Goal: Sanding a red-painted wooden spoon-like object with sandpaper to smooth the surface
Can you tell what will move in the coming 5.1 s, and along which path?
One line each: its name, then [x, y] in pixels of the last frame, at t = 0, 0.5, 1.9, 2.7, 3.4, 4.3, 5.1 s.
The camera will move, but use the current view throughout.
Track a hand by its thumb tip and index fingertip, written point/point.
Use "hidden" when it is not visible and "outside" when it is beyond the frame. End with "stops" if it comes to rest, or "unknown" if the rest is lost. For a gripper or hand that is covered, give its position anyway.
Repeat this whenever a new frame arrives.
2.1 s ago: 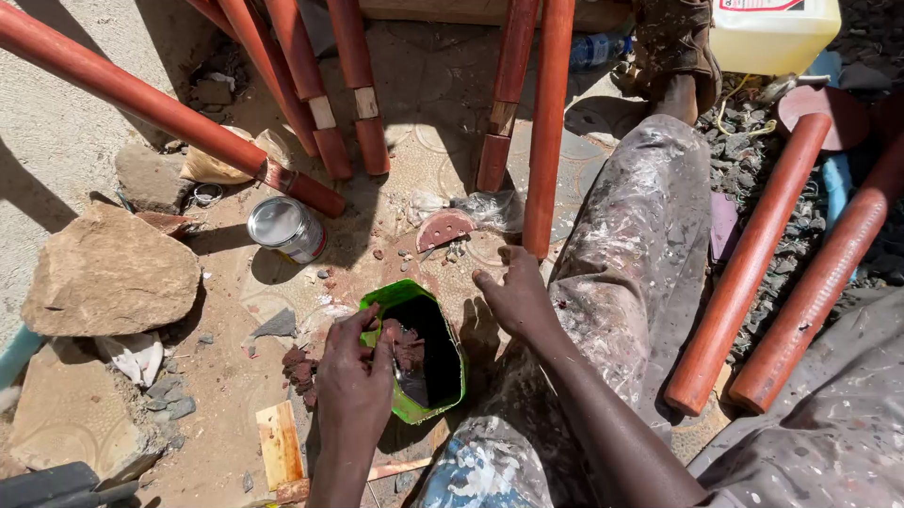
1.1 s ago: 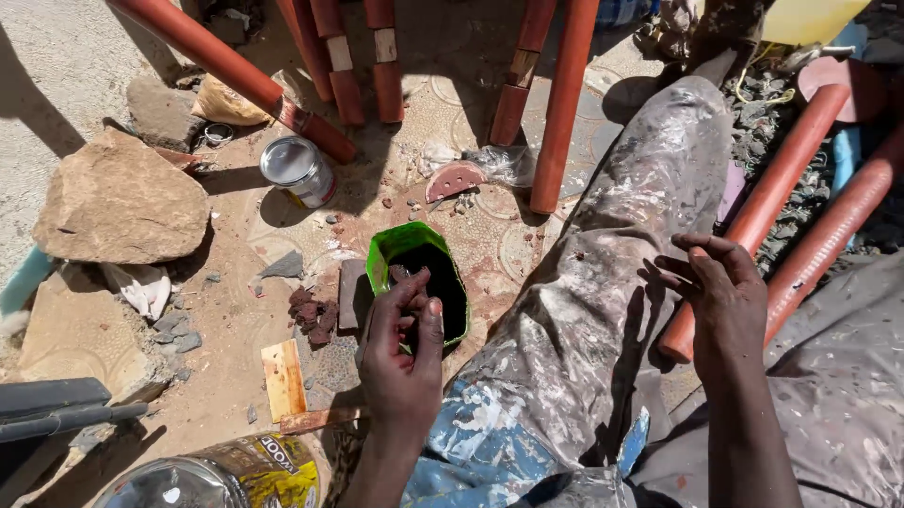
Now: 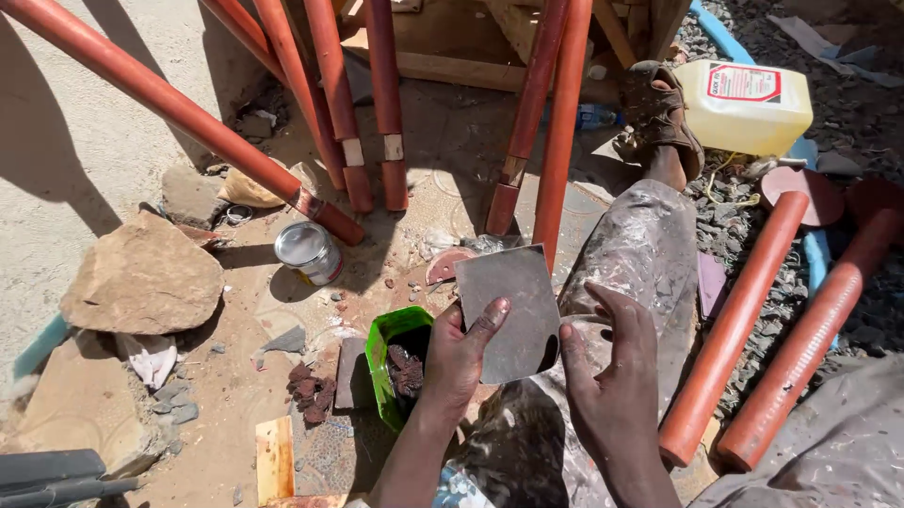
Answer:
red wooden spoon-like pole with round head: [162, 102] [140, 89] [780, 442] [760, 397] [770, 424] [783, 419] outside
gray sandpaper sheet: [511, 313] [213, 116] [713, 394] [647, 293] [667, 354] hidden hidden
left hand: [502, 304]/[508, 297] [218, 114]/[206, 122] [655, 410]/[689, 399] [656, 310]/[657, 279] [703, 383]/[711, 348] outside/[845, 482] [768, 423]/[755, 380]
right hand: [569, 328]/[590, 287] [293, 292]/[296, 259] [767, 469]/[777, 442] [744, 458]/[744, 453] [764, 490]/[778, 474] outside outside

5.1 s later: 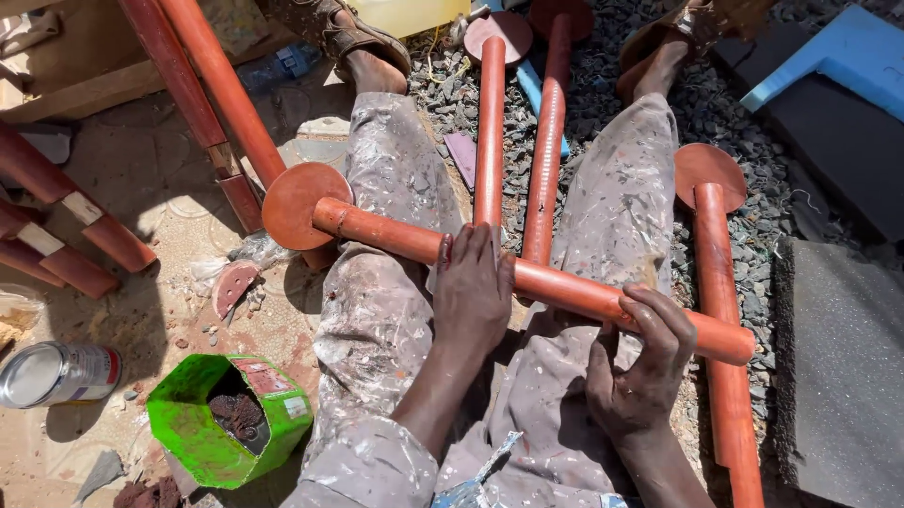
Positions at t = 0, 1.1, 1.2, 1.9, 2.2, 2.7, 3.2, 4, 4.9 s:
red wooden spoon-like pole with round head: [525, 278] [516, 280] [505, 276] [516, 282] [514, 270] [488, 272] [490, 284] [499, 298] [516, 300]
gray sandpaper sheet: hidden [413, 233] [372, 225] [418, 245] [459, 247] [537, 267] [543, 289] [553, 311] [457, 274]
left hand: [509, 257]/[494, 227] [420, 243]/[416, 241] [385, 224]/[379, 234] [431, 261]/[425, 258] [492, 265]/[481, 243] [553, 285]/[543, 255] [547, 307]/[545, 279] [563, 333]/[560, 293] [467, 297]/[457, 267]
right hand: [610, 331]/[629, 304] [558, 329]/[560, 280] [545, 320]/[547, 274] [547, 300]/[551, 286] [542, 307]/[535, 258] [571, 311]/[557, 271] [549, 330]/[560, 290] [550, 334]/[574, 306] [542, 333]/[534, 301]

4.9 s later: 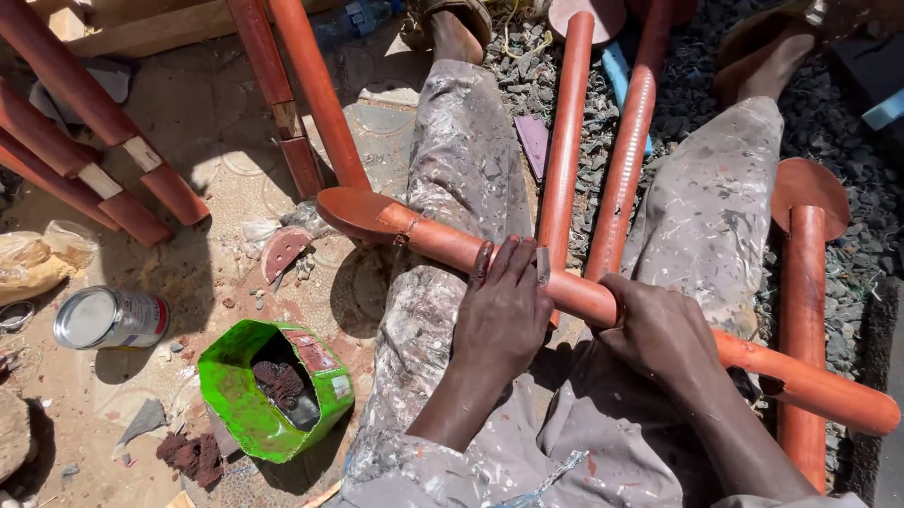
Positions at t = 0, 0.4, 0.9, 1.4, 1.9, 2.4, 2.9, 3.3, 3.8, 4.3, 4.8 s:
red wooden spoon-like pole with round head: [586, 299] [570, 299] [560, 270] [602, 284] [620, 294] [619, 285] [605, 294] [604, 300] [608, 284] [613, 288] [629, 289]
gray sandpaper sheet: [538, 265] [531, 278] [380, 236] [419, 210] [440, 199] [425, 213] [434, 198] [422, 195] [388, 221] [444, 208] [434, 242]
left hand: [548, 292]/[538, 257] [533, 301]/[536, 287] [349, 225]/[351, 215] [453, 216]/[397, 199] [475, 203]/[421, 184] [458, 217]/[406, 205] [464, 205]/[416, 188] [452, 202]/[404, 189] [413, 213]/[405, 222] [447, 231]/[437, 199] [437, 254]/[427, 233]
right hand: [611, 339]/[606, 303] [565, 339]/[585, 295] [550, 292]/[552, 260] [465, 264]/[482, 248] [469, 268]/[479, 247] [473, 259]/[482, 241] [485, 248]/[488, 234] [479, 248]/[478, 235] [470, 256]/[476, 236] [463, 258]/[470, 243] [475, 260]/[476, 251]

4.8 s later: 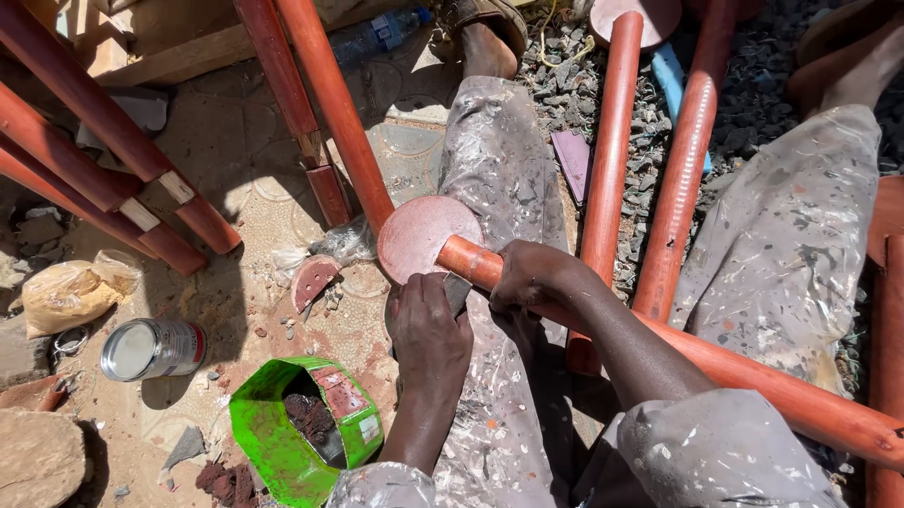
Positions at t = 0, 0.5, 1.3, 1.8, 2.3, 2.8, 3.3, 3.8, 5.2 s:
red wooden spoon-like pole with round head: [671, 346] [667, 344] [676, 354] [689, 355] [663, 350] [638, 357] [586, 320] [535, 388] [504, 359]
gray sandpaper sheet: [452, 292] [460, 278] [476, 254] [438, 296] [426, 252] [434, 287] [394, 311] [443, 310] [445, 300]
left hand: [456, 304]/[444, 285] [466, 284]/[456, 267] [485, 273]/[468, 246] [454, 284]/[443, 285] [438, 245]/[429, 249] [434, 284]/[426, 255] [355, 276]/[358, 273] [404, 249]/[408, 267] [444, 272]/[439, 289]
right hand: [498, 307]/[500, 292] [496, 306]/[500, 291] [500, 303]/[505, 283] [503, 315]/[505, 303] [493, 305]/[507, 283] [498, 296]/[496, 276] [483, 297]/[495, 256] [463, 307]/[495, 275] [400, 201]/[384, 152]

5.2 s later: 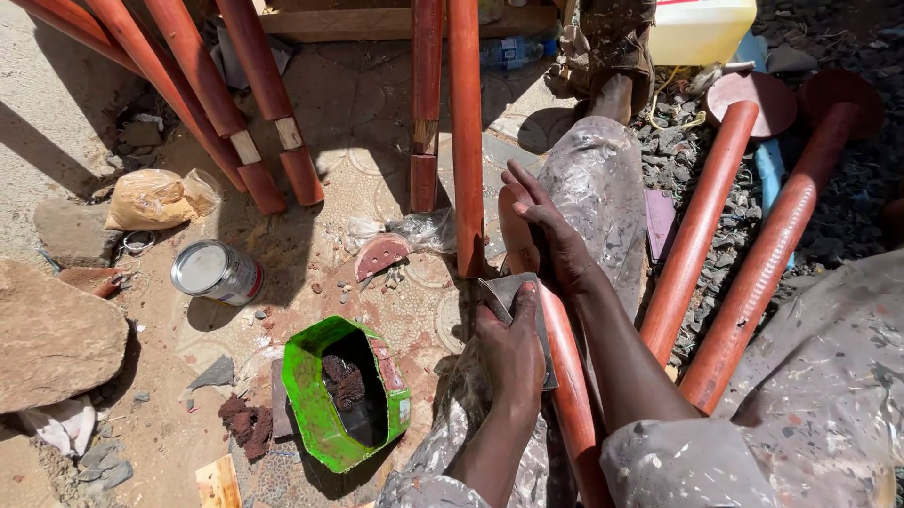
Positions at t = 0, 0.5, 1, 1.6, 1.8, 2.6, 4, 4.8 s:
red wooden spoon-like pole with round head: [568, 381] [549, 362] [553, 369] [549, 369] [553, 373] [548, 364] [535, 361] [545, 346]
gray sandpaper sheet: [517, 310] [484, 278] [494, 299] [491, 291] [501, 292] [487, 265] [479, 278] [494, 303]
left hand: [528, 284]/[510, 299] [501, 270]/[494, 280] [513, 271]/[488, 293] [510, 281]/[496, 279] [521, 280]/[515, 296] [507, 259]/[479, 267] [495, 277]/[488, 276] [512, 285]/[500, 294]
right hand: [516, 208]/[507, 161] [487, 230]/[475, 195] [494, 232]/[479, 197] [495, 228]/[480, 201] [501, 222]/[483, 196] [498, 229]/[480, 192] [487, 237]/[475, 207] [520, 222]/[500, 196]

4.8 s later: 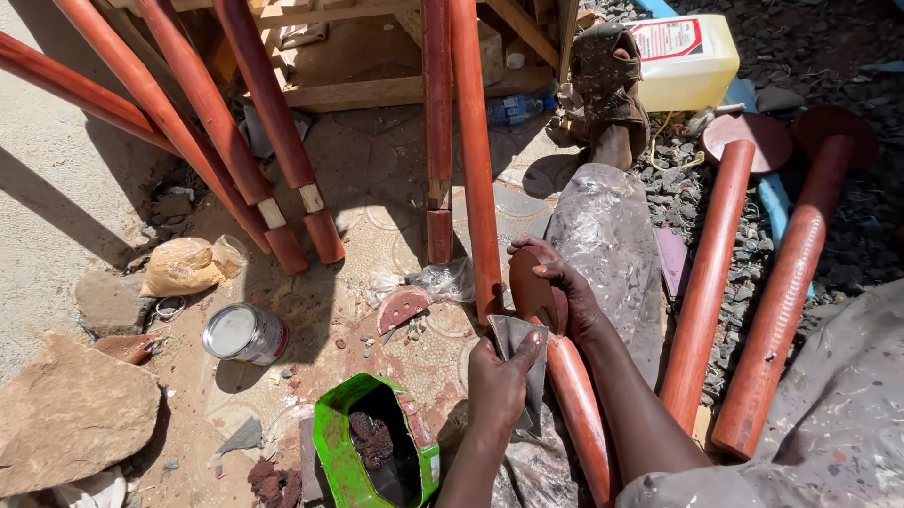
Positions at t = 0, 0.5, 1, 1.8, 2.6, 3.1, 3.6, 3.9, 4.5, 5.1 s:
red wooden spoon-like pole with round head: [575, 395] [564, 404] [563, 416] [579, 418] [591, 422] [589, 439] [591, 442] [592, 461] [602, 479] [740, 473]
gray sandpaper sheet: [520, 353] [513, 342] [492, 375] [527, 384] [524, 327] [512, 340] [463, 390] [487, 366] [524, 391] [479, 370]
left hand: [536, 334]/[525, 343] [540, 339]/[505, 345] [507, 351]/[498, 360] [568, 377]/[552, 377] [539, 327]/[540, 319] [522, 336]/[520, 328] [466, 368]/[460, 368] [494, 352]/[479, 349] [540, 394]/[516, 385] [487, 381]/[459, 354]
right hand: [539, 272]/[517, 248] [512, 284]/[497, 257] [496, 288]/[486, 265] [523, 281]/[506, 247] [572, 284]/[541, 254] [571, 296]/[534, 264] [580, 318]/[567, 286] [530, 400]/[527, 329] [562, 396]/[544, 357] [646, 423]/[652, 329]

